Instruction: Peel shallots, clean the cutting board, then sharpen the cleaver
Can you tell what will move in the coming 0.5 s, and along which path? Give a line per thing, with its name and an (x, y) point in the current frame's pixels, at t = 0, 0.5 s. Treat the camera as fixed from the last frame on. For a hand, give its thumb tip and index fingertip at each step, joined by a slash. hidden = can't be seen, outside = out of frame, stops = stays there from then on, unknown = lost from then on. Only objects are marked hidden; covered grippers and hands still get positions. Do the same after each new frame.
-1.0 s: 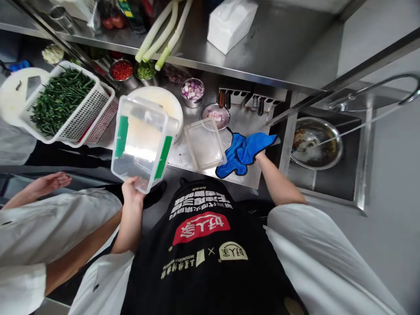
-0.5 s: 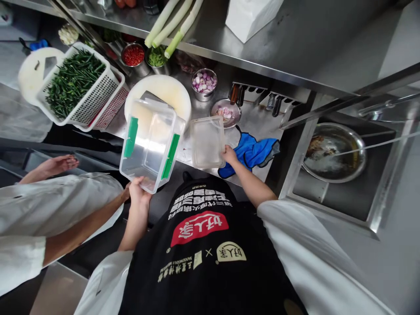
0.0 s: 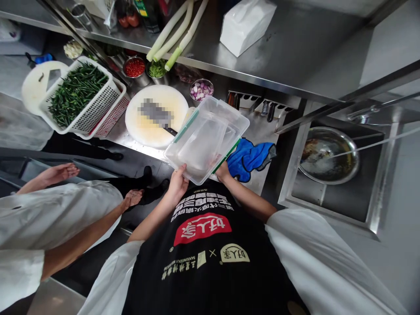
clear plastic box with green latches: (207, 140) (201, 134)

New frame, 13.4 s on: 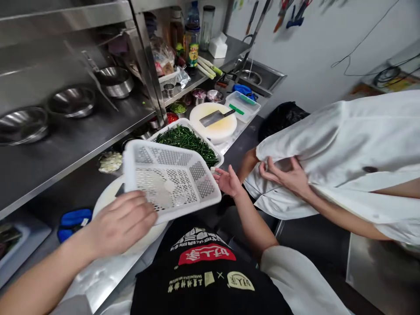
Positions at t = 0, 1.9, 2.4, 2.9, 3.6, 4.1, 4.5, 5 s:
clear plastic box with green latches: (242, 106) hidden (284, 41) (278, 13) (266, 23) stops
small white perforated basket: (172, 179) (243, 102) (243, 106) stops
large white basket of green chilies: (186, 144) (186, 144) (186, 144) (186, 144) (193, 146) (198, 142) (203, 139) (203, 139)
left hand: (147, 220)/(160, 221) (243, 105)/(239, 106) (244, 106)/(240, 109) unknown

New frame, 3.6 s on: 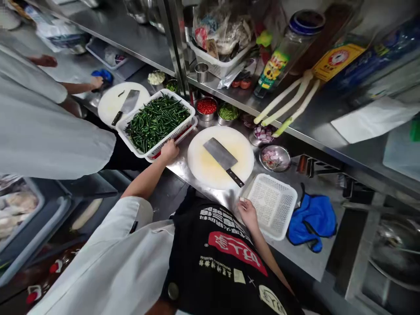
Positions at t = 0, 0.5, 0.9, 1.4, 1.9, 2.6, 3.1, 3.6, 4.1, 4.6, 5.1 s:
right hand: (238, 203)/(240, 201) (218, 189)/(226, 182) (217, 188)/(226, 181) (216, 189)/(225, 181) (216, 189)/(225, 182) (216, 189)/(224, 182) (219, 174)/(216, 177) (232, 176)/(231, 179) (226, 180)/(233, 174) stops

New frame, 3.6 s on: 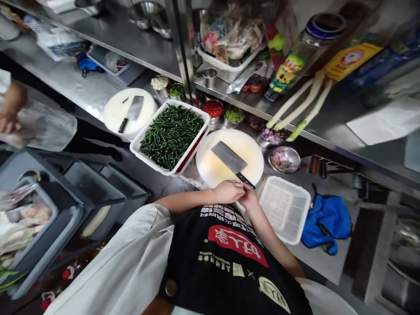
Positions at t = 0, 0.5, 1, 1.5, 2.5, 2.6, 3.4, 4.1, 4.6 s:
left hand: (239, 194)/(242, 196) (177, 129)/(174, 115) (178, 115)/(177, 110) (162, 116)/(161, 116) (166, 116)/(169, 114) (165, 117)/(168, 117) (164, 110)/(164, 109) (222, 187)/(229, 189) (188, 136)/(185, 120)
right hand: (243, 180)/(242, 183) (236, 184)/(243, 177) (235, 185)/(245, 177) (235, 185)/(246, 178) (235, 186)/(245, 177) (235, 186)/(246, 177) (235, 185)/(245, 177) (222, 177)/(224, 175) unknown

